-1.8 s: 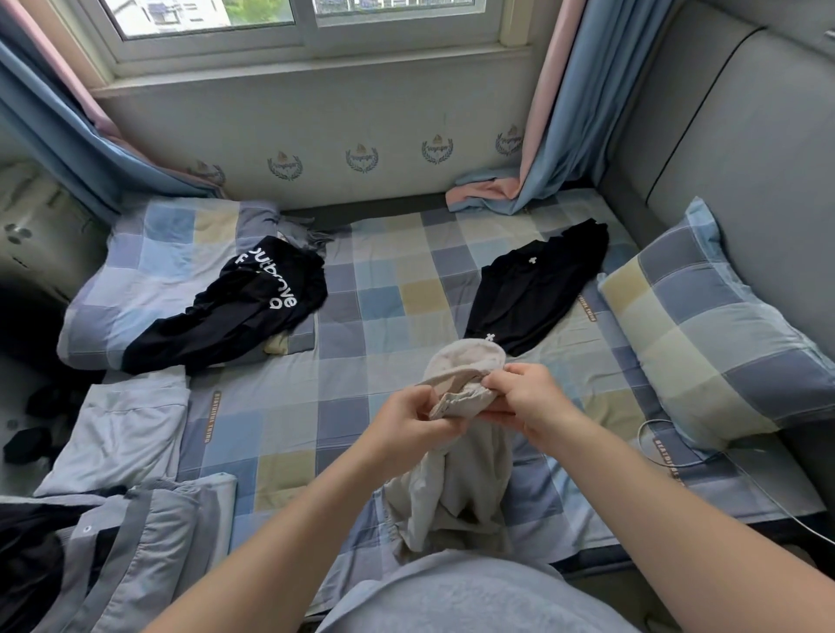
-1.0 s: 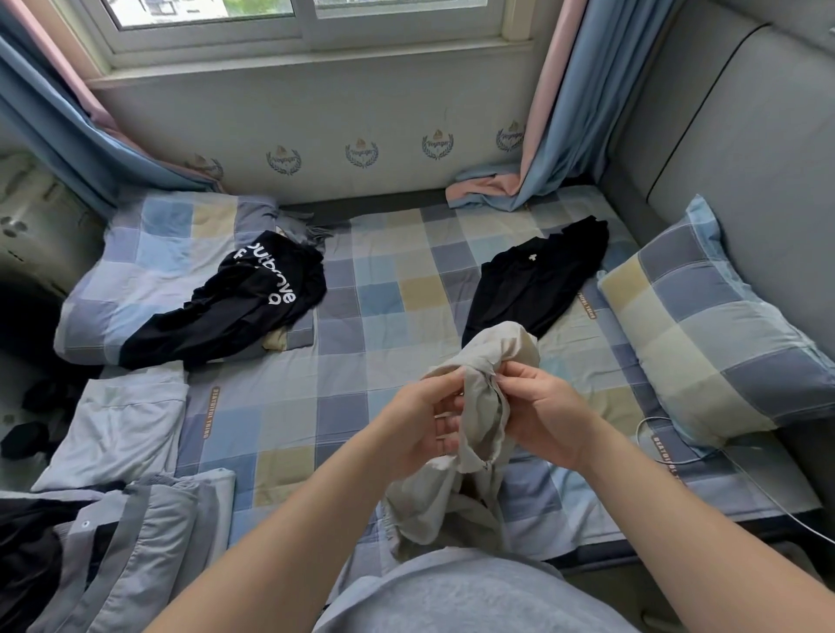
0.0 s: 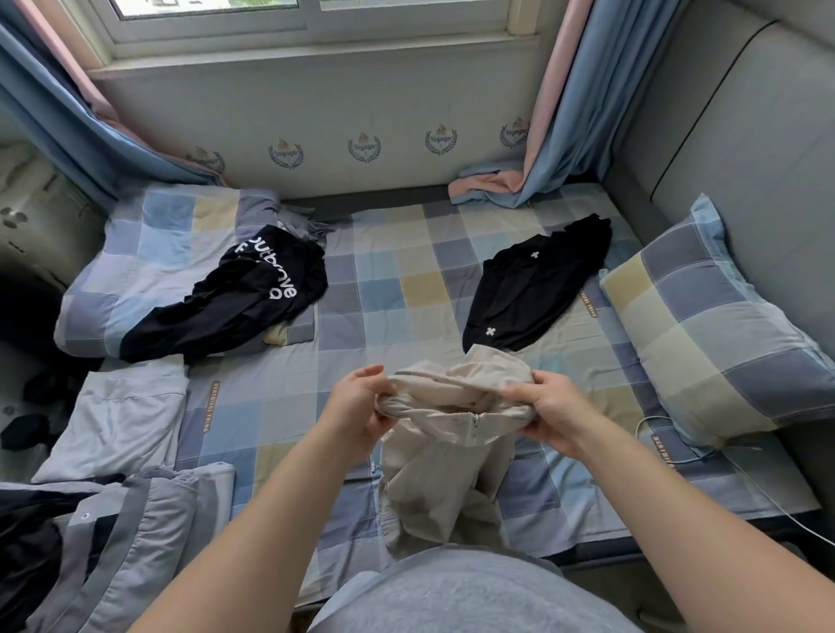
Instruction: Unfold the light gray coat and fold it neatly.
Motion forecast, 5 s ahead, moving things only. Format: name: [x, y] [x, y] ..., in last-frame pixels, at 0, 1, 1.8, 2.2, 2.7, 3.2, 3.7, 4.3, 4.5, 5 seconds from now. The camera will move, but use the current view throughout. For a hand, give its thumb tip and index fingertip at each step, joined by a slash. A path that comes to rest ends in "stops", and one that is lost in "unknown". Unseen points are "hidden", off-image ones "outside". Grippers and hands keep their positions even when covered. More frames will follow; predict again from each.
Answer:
light gray hooded coat: [447, 463] [288, 331] outside hidden [257, 523] [350, 337] [385, 373] [405, 400] [418, 391] [448, 370]
left hand: [391, 390]/[388, 370] [143, 105]/[159, 75] unknown
right hand: [499, 387]/[496, 385] [435, 94]/[423, 95] outside unknown

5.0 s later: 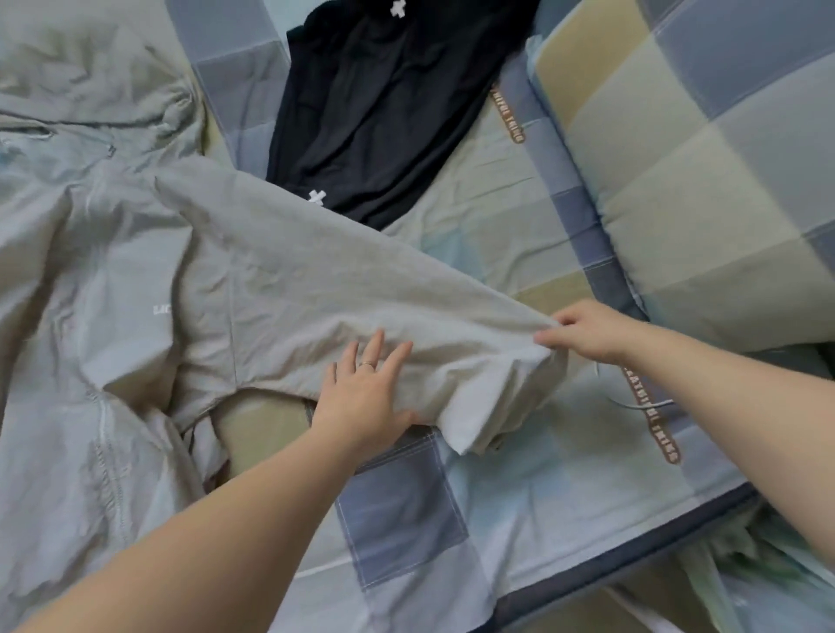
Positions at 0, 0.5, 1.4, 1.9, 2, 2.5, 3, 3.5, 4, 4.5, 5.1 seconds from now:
light gray hooded coat: [144, 339] [233, 306] [406, 283] [349, 286] [314, 294] [184, 342] [136, 369] [117, 395] [107, 461] [163, 485] [82, 552]
left hand: [418, 406]/[409, 335] [464, 376]/[449, 297] [609, 352]/[572, 301] [493, 314]/[488, 274] [463, 310]/[453, 271] [390, 344]/[379, 307] [235, 456]/[222, 405] outside/[110, 587] outside/[126, 629] outside outside
right hand: [534, 342]/[553, 354] [615, 321]/[623, 322] [688, 288]/[685, 267] [518, 328]/[514, 287] [473, 326]/[473, 284] [426, 320]/[433, 275] [475, 334]/[509, 311] [157, 600]/[199, 523] [288, 591]/[302, 580] outside/[360, 537] outside

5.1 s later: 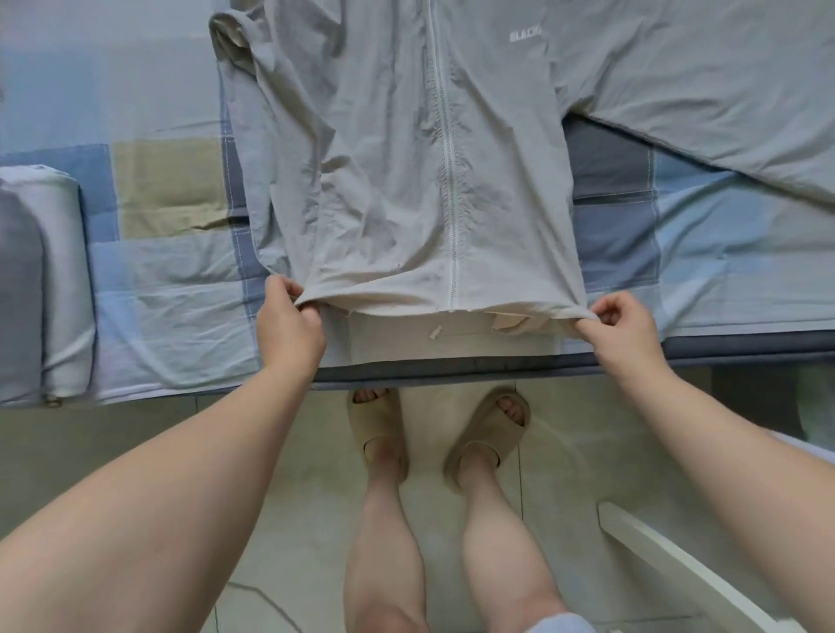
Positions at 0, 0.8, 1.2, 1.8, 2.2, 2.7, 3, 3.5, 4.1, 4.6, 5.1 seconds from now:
light gray hooded coat: [437, 124] [438, 152] [445, 126] [437, 109] [414, 118] [398, 158] [402, 162] [412, 163] [411, 158] [382, 127] [371, 113]
left hand: [298, 307]/[298, 298] [501, 369]/[478, 303] [392, 296]/[396, 287] [177, 306]/[184, 282] [126, 357]/[142, 334] [192, 379]/[208, 370] [180, 383]/[196, 373] [240, 402]/[247, 384] [289, 279]/[284, 274] [222, 110]/[211, 99] [132, 63]/[129, 65]
right hand: [577, 322]/[591, 319] [562, 343]/[566, 337] [630, 314]/[627, 304] [747, 270]/[728, 261] [708, 296]/[709, 288] [618, 360]/[603, 350] [579, 367]/[580, 362] [627, 402]/[604, 388] [479, 323]/[474, 287] [290, 180]/[292, 122] [298, 187]/[302, 135]

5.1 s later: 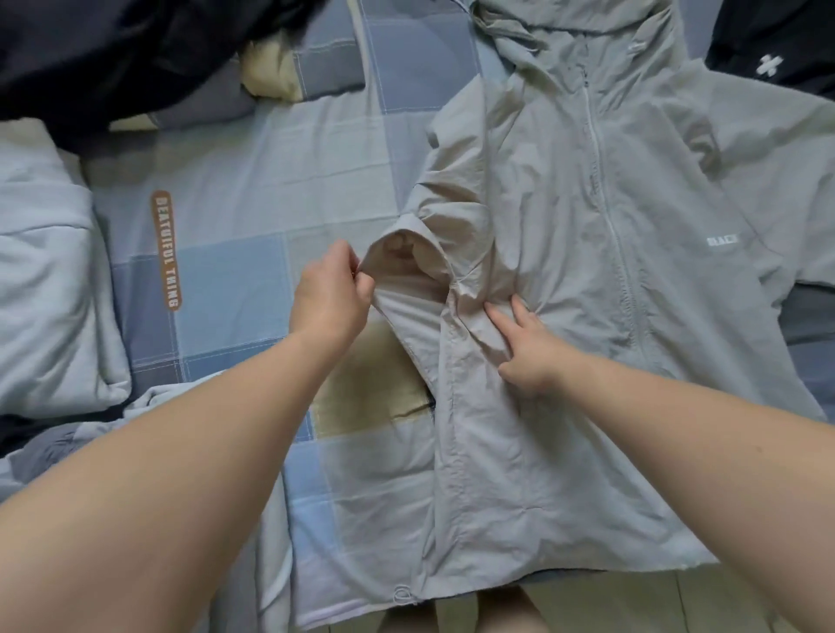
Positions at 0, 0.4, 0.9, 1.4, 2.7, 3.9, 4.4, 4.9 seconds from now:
light gray hooded coat: [613, 300] [614, 298] [600, 309] [491, 273] [456, 247] [557, 292] [557, 292] [546, 247]
left hand: [353, 271]/[351, 274] [423, 332]/[388, 329] [88, 273]/[96, 237] [36, 282]/[50, 269] outside outside [533, 162]/[503, 126] [556, 102]/[519, 60]
right hand: [503, 363]/[490, 301] [505, 361]/[489, 302] [515, 384]/[512, 354] [263, 292]/[257, 218] [112, 302]/[112, 257] [259, 248]/[265, 219] [634, 188]/[616, 157] [646, 69]/[657, 18]

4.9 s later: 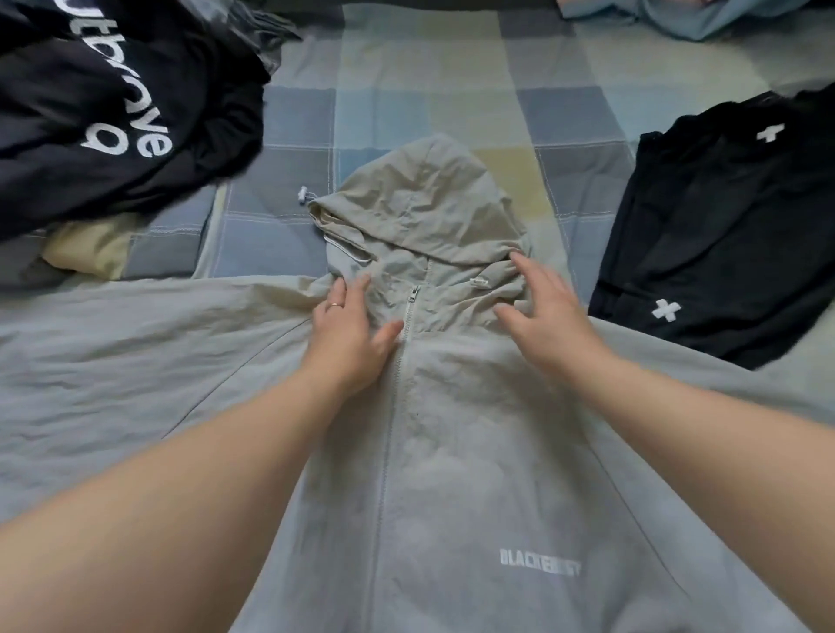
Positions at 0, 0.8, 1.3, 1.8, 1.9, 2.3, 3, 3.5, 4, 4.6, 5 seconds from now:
light gray hooded coat: [404, 483] [401, 401] [388, 495] [385, 541] [383, 542] [384, 532] [383, 541] [389, 525] [384, 554] [376, 615] outside
left hand: [399, 318]/[365, 270] [361, 195]/[363, 203] [307, 363]/[332, 341] [385, 423]/[389, 406] [364, 422]/[361, 421] [338, 195]/[349, 183] [399, 349]/[399, 307] [401, 366]/[392, 321] [396, 451]/[378, 386] outside/[350, 564] outside
right hand: [496, 301]/[511, 252] [487, 229]/[490, 237] [551, 373]/[541, 372] [460, 417]/[483, 316] [469, 421]/[459, 378] [500, 181]/[515, 190] [392, 412]/[415, 325] [399, 429]/[431, 350] [403, 430]/[430, 349] outside/[481, 543] outside/[496, 632]

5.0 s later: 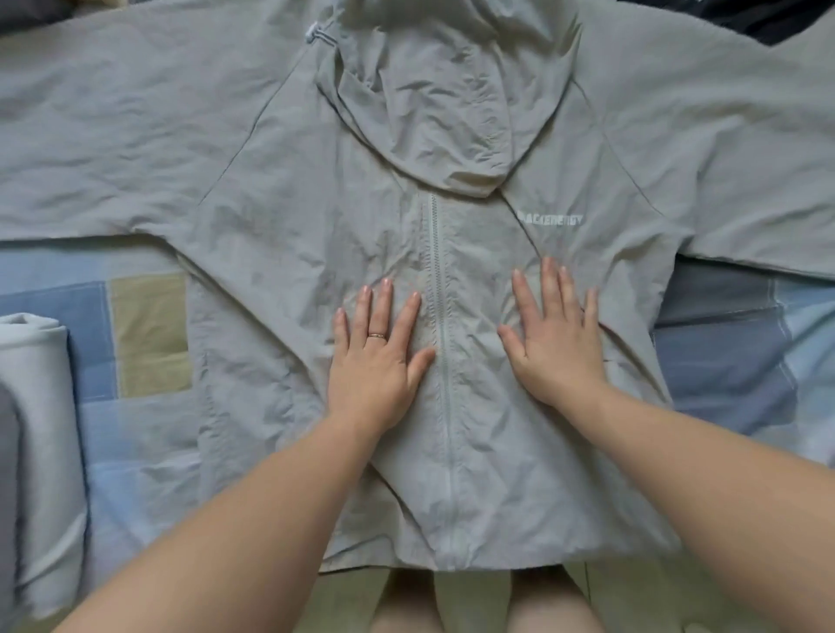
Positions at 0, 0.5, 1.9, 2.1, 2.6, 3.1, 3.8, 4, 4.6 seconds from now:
light gray hooded coat: [431, 274] [458, 296] outside outside [528, 297] [365, 302] outside outside [71, 179]
left hand: [428, 349]/[409, 293] [514, 445]/[477, 366] outside outside [660, 57]/[664, 22] outside outside outside outside
right hand: [504, 324]/[523, 271] [656, 419]/[663, 338] outside outside outside/[797, 16] outside outside outside outside

